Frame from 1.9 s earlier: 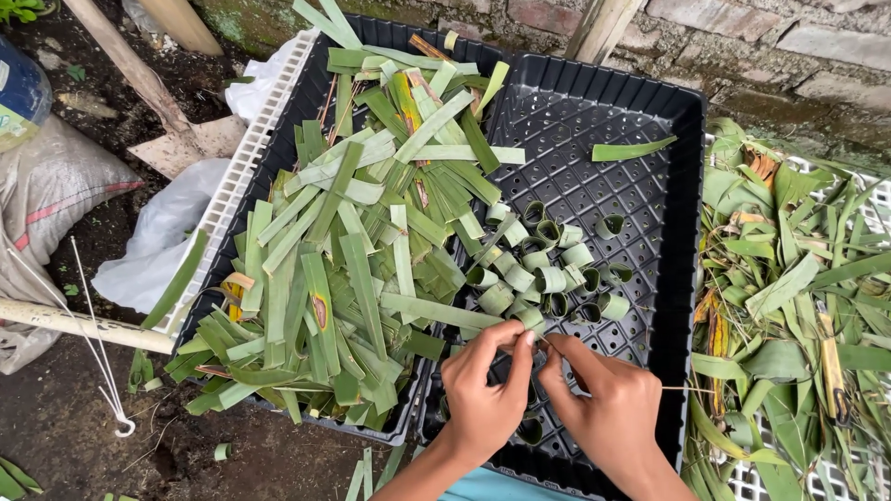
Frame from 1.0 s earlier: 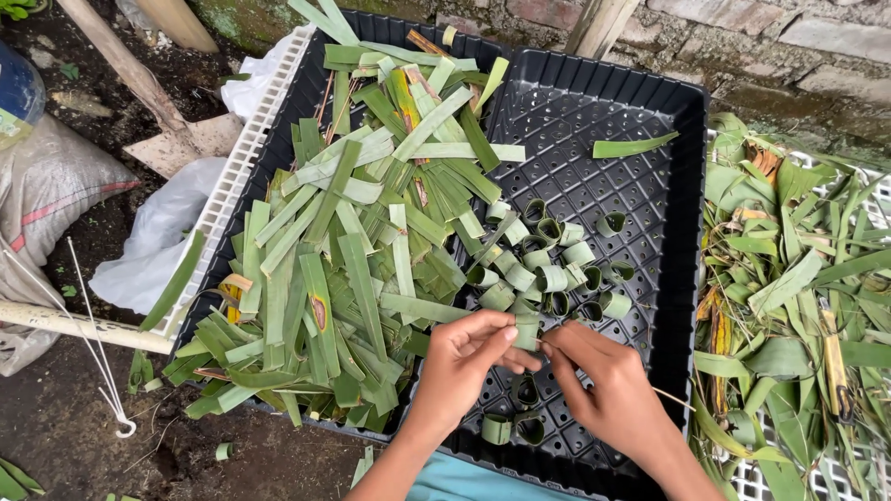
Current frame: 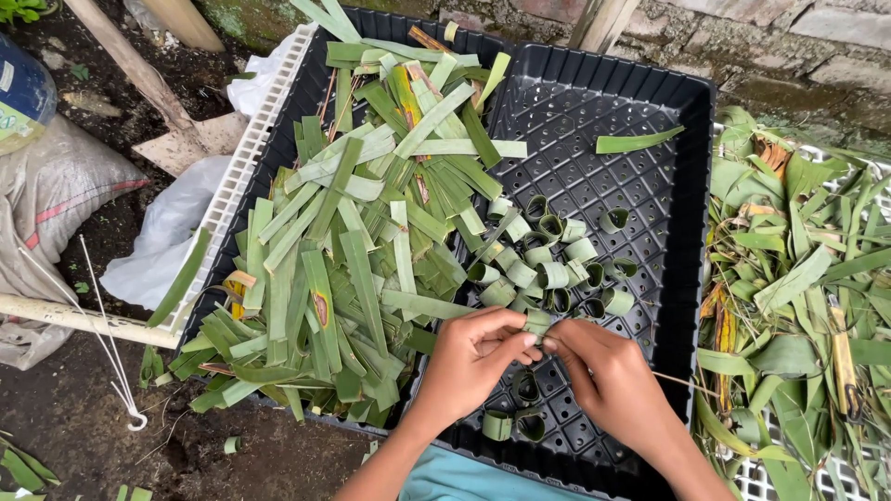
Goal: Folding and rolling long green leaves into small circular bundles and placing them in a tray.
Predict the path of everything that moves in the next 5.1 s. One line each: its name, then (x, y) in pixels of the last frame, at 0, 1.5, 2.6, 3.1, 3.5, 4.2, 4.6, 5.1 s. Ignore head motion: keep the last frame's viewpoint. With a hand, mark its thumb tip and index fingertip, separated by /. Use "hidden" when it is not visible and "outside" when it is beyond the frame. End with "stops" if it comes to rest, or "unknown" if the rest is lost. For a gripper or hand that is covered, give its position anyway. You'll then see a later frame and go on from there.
small rolled leaf ring: (536, 324) (532, 331) (557, 288) (542, 285) (518, 272) hidden hidden hidden
dark green leaf strip: (480, 135) (480, 135) (480, 135) (480, 135) (480, 135) (480, 135) (478, 136) (530, 218)
short thin stick: (626, 365) (552, 430) hidden (583, 339) (563, 391) hidden hidden hidden
left hand: (533, 342)/(543, 327) (537, 350)/(539, 348) (557, 305)/(556, 307) (543, 298)/(542, 302) (524, 293)/(522, 286) (499, 205)/(504, 222) (458, 201)/(474, 183) (534, 228)/(536, 242)
right hand: (554, 344)/(549, 354) (539, 369)/(542, 424) (567, 321)/(575, 372) (548, 315)/(546, 329) (607, 299)/(584, 317) (560, 210)/(561, 218) (497, 160)/(506, 177) (565, 257)/(553, 250)

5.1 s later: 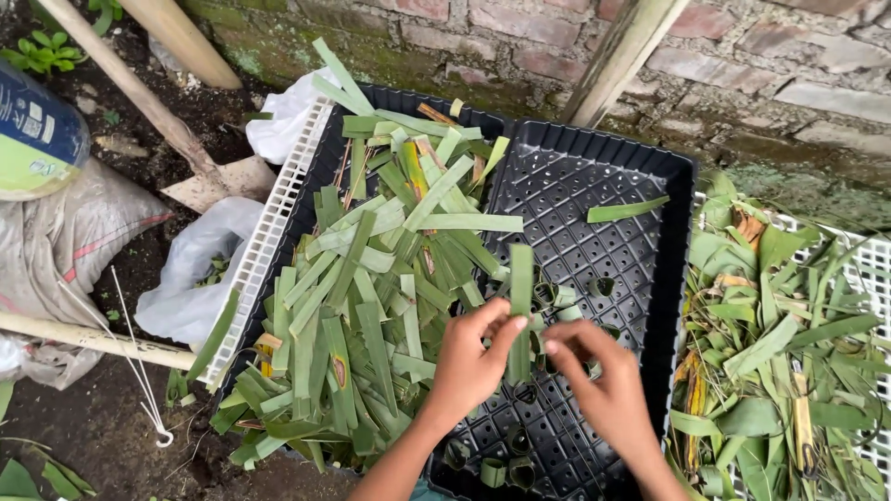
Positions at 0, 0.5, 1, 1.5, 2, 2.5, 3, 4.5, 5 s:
dark green leaf strip: (521, 309) (540, 342) (516, 324) (541, 323) (542, 337) (545, 316) (537, 329) (548, 339) (555, 346)
left hand: (524, 322)/(525, 332) (538, 348)/(542, 346) (515, 312)/(518, 311) (533, 344)/(539, 346) (530, 328)/(547, 323) (528, 323)/(542, 324) (520, 323)/(541, 314) (534, 337)/(545, 338) (547, 365)/(547, 345)
right hand: (550, 348)/(540, 340) (573, 319)/(575, 315) (531, 370)/(526, 377) (564, 300)/(562, 297) (560, 322)/(545, 321) (557, 314)/(551, 288) (542, 340)/(541, 329) (545, 353)/(550, 356) (557, 349)/(557, 358)

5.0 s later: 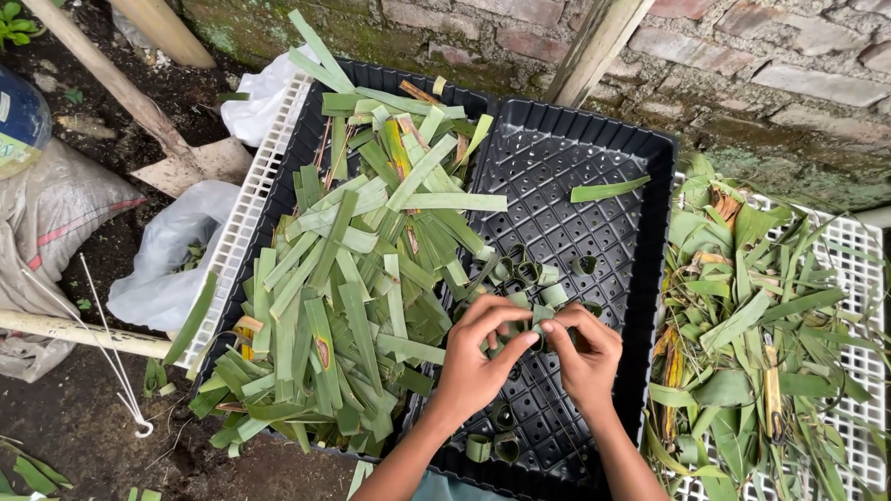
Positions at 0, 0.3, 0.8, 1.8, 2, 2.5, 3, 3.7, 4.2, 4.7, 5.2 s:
dark green leaf strip: (542, 319) (536, 323) (507, 321) (516, 319) (520, 320) (523, 320) (518, 313) (512, 341) (516, 330) (520, 338) (522, 328)
short thin stick: hidden hidden hidden (591, 367) (593, 366) (599, 367) (591, 368) (583, 385) (590, 364) (592, 373) (587, 368)
left hand: (534, 336)/(533, 318) (532, 332)/(534, 325) (506, 322)/(509, 317) (514, 325)/(515, 317) (523, 328)/(521, 320) (522, 333)/(524, 323) (506, 322)/(513, 309) (509, 343)/(518, 339) (508, 343)/(518, 327) (521, 348)/(528, 343) (521, 338)/(526, 332)
right hand: (543, 322)/(543, 331) (537, 327)/(538, 340) (531, 379)/(540, 376) (539, 339)/(529, 345) (540, 341)/(532, 344) (534, 339)/(530, 345) (535, 337)/(523, 332) (534, 353)/(525, 359) (534, 342)/(526, 341) (530, 350)/(526, 355) (540, 344)/(536, 359)

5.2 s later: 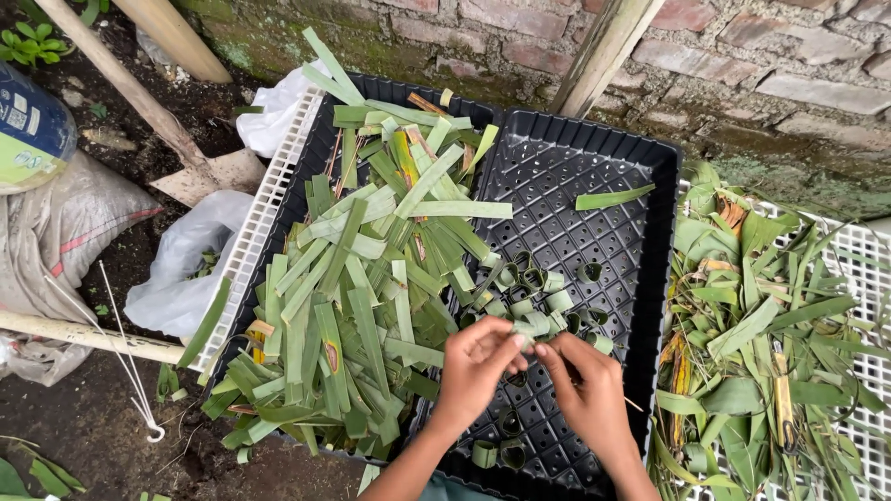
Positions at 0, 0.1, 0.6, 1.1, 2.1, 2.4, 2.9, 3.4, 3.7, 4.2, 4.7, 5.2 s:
dark green leaf strip: (523, 334) (518, 331) (520, 332) (535, 332) (552, 333) (556, 331) (559, 329) (554, 326) (547, 333) (544, 332) (543, 332) (549, 340)
short thin stick: (588, 374) (591, 380) (524, 431) (600, 328) (629, 328) (595, 365) (539, 427) (624, 319) (614, 318) hidden hidden hidden
left hand: (522, 344)/(527, 338) (516, 345)/(522, 341) (522, 344)/(522, 340) (533, 346)/(533, 344) (551, 347)/(551, 341) (555, 341)/(555, 334) (561, 348)/(563, 342) (550, 342)/(550, 334) (547, 345)/(550, 342) (540, 338)/(539, 336) (541, 341)/(543, 340) (550, 356)/(551, 350)
right hand: (541, 350)/(538, 365) (537, 362)/(536, 362) (515, 373)/(514, 402) (573, 346)/(568, 312) (576, 350)/(566, 317) (557, 368)/(565, 372) (566, 352)/(558, 385) (601, 342)/(568, 340) (572, 344)/(564, 330) (569, 376)/(549, 352) (554, 361)/(549, 385) (583, 344)/(554, 322)

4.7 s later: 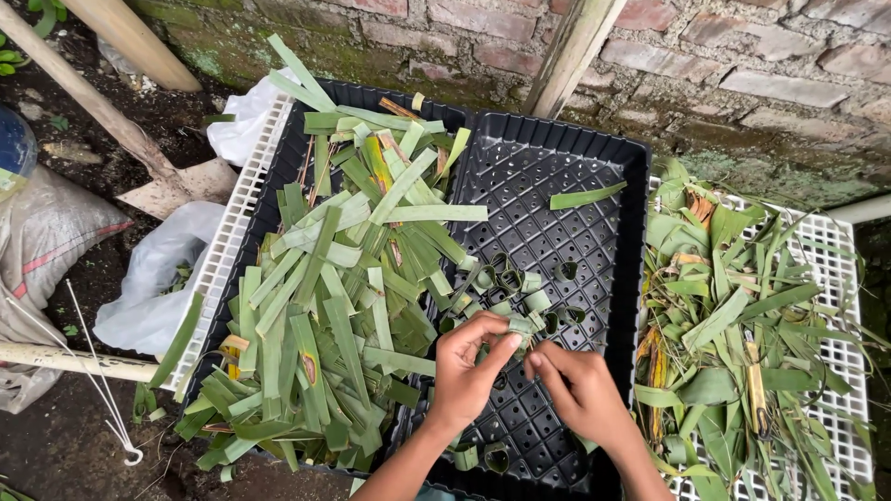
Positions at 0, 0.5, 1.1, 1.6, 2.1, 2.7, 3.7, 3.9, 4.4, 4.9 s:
dark green leaf strip: (521, 330) (526, 338) (519, 327) (512, 330) (520, 330) (498, 329) (442, 314) (398, 305) hidden hidden
short thin stick: hidden hidden hidden hidden hidden hidden (528, 358) (507, 379) hidden hidden
left hand: (519, 339)/(521, 338) (528, 354)/(529, 348) (516, 339)/(514, 337) (511, 343)/(518, 333) (516, 350)/(515, 346) (498, 331)/(496, 335) (444, 320)/(443, 310) (400, 309)/(395, 297) (283, 260)/(286, 258) (274, 227)/(281, 222)
right hand: (534, 358)/(530, 383) (561, 340)/(531, 319) (536, 389)/(516, 375) (532, 357)/(531, 363) (542, 341)/(544, 367) (511, 372)/(516, 378) (545, 367)/(546, 372) (515, 385)/(513, 389) (409, 263)/(404, 274) (334, 187)/(317, 188)

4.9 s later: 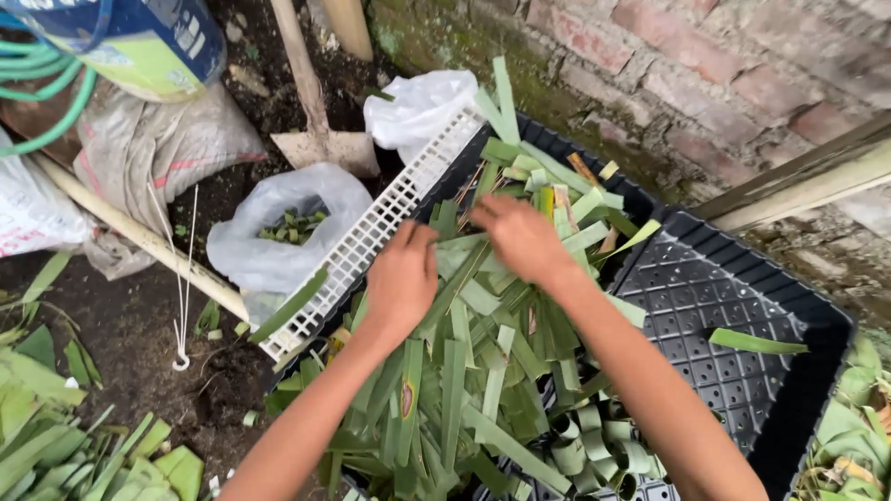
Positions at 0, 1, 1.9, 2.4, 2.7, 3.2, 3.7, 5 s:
long thin stick: hidden (473, 196) (599, 226) (804, 320) (765, 355) outside outside outside
pale green leaf strip: (607, 302) (607, 302) (607, 302) (607, 302) (607, 302) (607, 302) (607, 302) (613, 323)
left hand: (430, 250)/(437, 246) (449, 241)/(452, 230) (491, 248)/(489, 215) (568, 290)/(568, 291) (571, 366)/(578, 365) (589, 433)/(607, 451) (611, 468)/(609, 456) (584, 380)/(606, 366)
right hand: (496, 229)/(479, 223) (502, 174)/(495, 172) (733, 196)/(702, 209) outside outside outside outside (671, 344)/(673, 330)

